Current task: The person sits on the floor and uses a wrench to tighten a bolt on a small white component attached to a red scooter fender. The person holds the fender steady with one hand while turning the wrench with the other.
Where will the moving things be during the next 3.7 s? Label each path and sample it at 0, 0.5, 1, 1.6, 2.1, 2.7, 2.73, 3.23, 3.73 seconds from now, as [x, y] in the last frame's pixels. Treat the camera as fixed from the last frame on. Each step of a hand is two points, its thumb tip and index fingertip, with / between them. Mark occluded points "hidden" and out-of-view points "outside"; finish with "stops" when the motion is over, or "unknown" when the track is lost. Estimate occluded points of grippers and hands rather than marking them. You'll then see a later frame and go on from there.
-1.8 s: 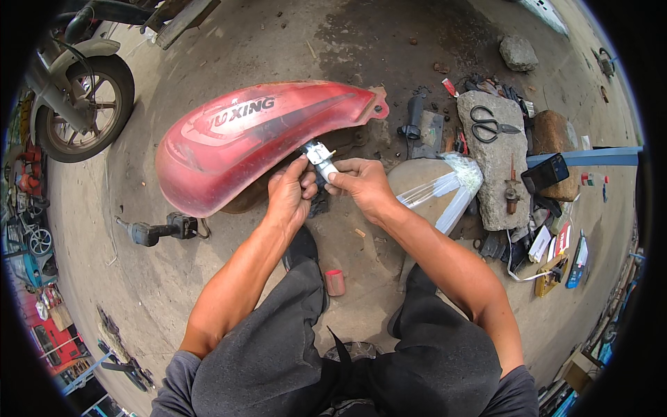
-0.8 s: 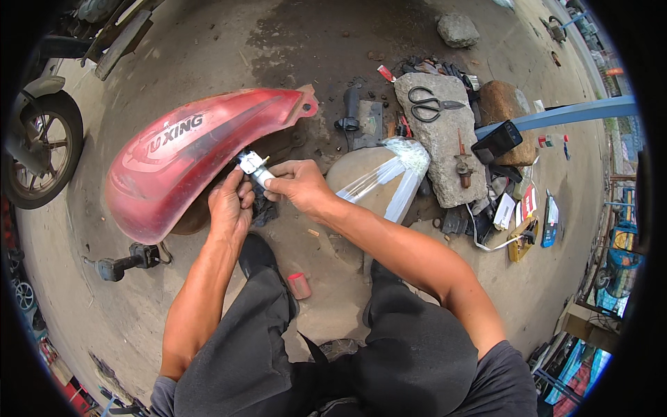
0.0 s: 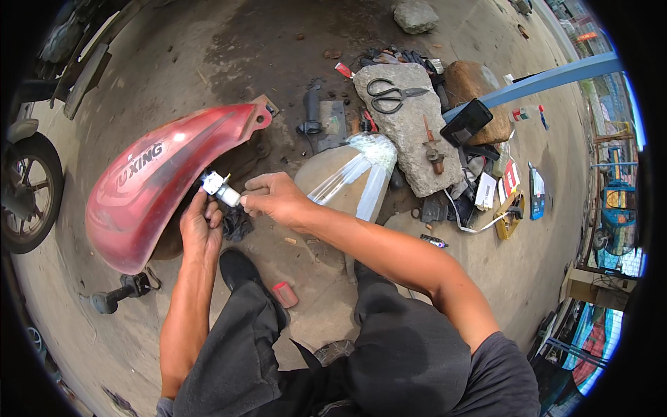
left hand: [202, 188]/[205, 188] [201, 189]/[204, 190] [199, 190]/[204, 188] [199, 188]/[204, 190] [199, 191]/[205, 194] [211, 206]/[216, 212] [212, 207]/[217, 213] [236, 219]/[240, 230] [247, 230]/[246, 229]
right hand: [244, 198]/[245, 192] [442, 131]/[435, 139] [469, 123]/[460, 128] [473, 126]/[463, 128] [452, 135]/[444, 140] [431, 155]/[422, 165] [430, 156]/[421, 166] [428, 159]/[420, 169] [428, 161]/[420, 171]

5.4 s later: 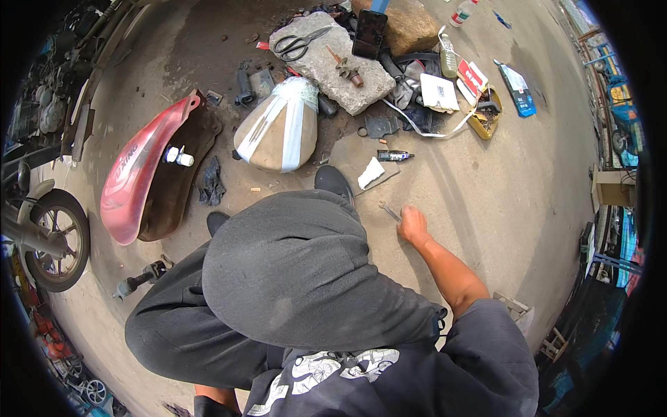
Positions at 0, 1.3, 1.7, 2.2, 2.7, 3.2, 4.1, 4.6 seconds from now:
small silver wrench: [392, 214] [261, 113] [238, 185] [194, 202] [184, 201] [176, 206] [192, 211] [192, 211]
right hand: [402, 222]/[404, 214] [266, 132]/[264, 132] [236, 196]/[230, 192] [194, 201]/[191, 198] [179, 199]/[180, 195] [174, 211]/[183, 206] [187, 211]/[198, 208] [190, 217]/[199, 213]

